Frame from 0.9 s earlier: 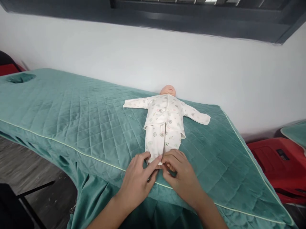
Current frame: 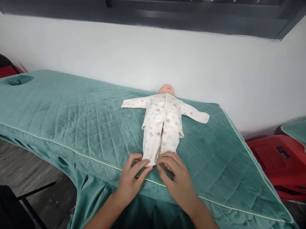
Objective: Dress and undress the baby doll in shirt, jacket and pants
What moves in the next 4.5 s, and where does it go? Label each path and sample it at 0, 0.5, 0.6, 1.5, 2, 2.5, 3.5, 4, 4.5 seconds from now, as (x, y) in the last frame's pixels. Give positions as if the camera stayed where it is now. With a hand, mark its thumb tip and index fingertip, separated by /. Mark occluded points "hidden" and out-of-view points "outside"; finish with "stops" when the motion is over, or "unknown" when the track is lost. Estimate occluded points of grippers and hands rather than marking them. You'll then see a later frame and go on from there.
white printed baby pants: (160, 141) (161, 142) (161, 142) (163, 144) (162, 145) (162, 146) (161, 147) (162, 148) (165, 142)
left hand: (147, 166)/(150, 161) (155, 168)/(161, 159) (157, 164)/(165, 157) (160, 162)/(163, 162) (158, 163)/(161, 158) (148, 167)/(147, 160) (137, 144)/(137, 140) (151, 106)/(154, 109) (158, 103)/(160, 105)
right hand: (161, 164)/(157, 164) (174, 164)/(173, 158) (173, 163)/(172, 158) (179, 166)/(180, 169) (177, 170)/(176, 166) (177, 172)/(176, 167) (187, 158)/(189, 152) (180, 112)/(178, 113) unknown

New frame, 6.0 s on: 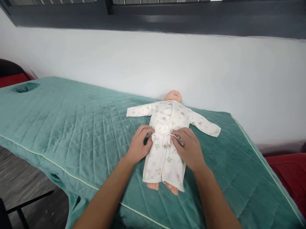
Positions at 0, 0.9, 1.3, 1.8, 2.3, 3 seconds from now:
left hand: (150, 136)/(155, 132) (150, 137)/(154, 136) (148, 139)/(155, 134) (150, 140)/(155, 134) (147, 139)/(150, 138) (130, 116)/(130, 107)

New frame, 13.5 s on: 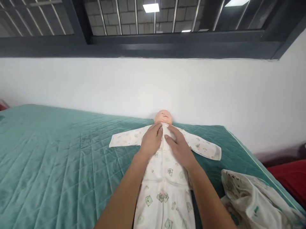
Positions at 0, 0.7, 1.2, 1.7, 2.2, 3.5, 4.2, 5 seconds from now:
white printed baby jacket: (164, 153) (164, 152) (164, 153) (162, 151) (162, 152) (163, 150) (164, 150) (172, 148)
left hand: (162, 127)/(165, 124) (162, 129)/(167, 125) (161, 132)/(167, 129) (163, 136)/(167, 135) (164, 138)/(165, 137) (162, 154)/(166, 151) (164, 154)/(165, 153) (163, 152)/(162, 153)
right hand: (166, 134)/(166, 126) (163, 135)/(162, 128) (164, 137)/(166, 126) (164, 149)/(166, 140) (163, 149)/(164, 138) (167, 155)/(167, 154) (168, 156)/(169, 153) (186, 148)/(187, 153)

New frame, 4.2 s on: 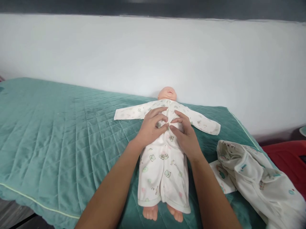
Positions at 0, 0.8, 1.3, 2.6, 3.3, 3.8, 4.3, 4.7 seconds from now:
baby doll: (165, 132) (165, 132) (165, 132) (165, 132) (166, 131) (169, 131) (173, 132) (169, 132)
white printed baby jacket: (167, 123) (175, 121) (185, 122) (193, 129) (140, 125) (142, 126) stops
left hand: (168, 124)/(169, 124) (167, 123)/(166, 123) (130, 105)/(129, 109) (141, 111)/(143, 104) (138, 106)/(139, 105) (135, 106)/(138, 103) (131, 109)/(135, 104) (140, 111)/(142, 104)
right hand: (171, 126)/(173, 124) (190, 119)/(191, 124) (183, 121)/(186, 124) (190, 117)/(193, 111) (143, 109)/(140, 107) (145, 109)/(143, 106) (150, 104)/(148, 102) (149, 103)/(146, 97)

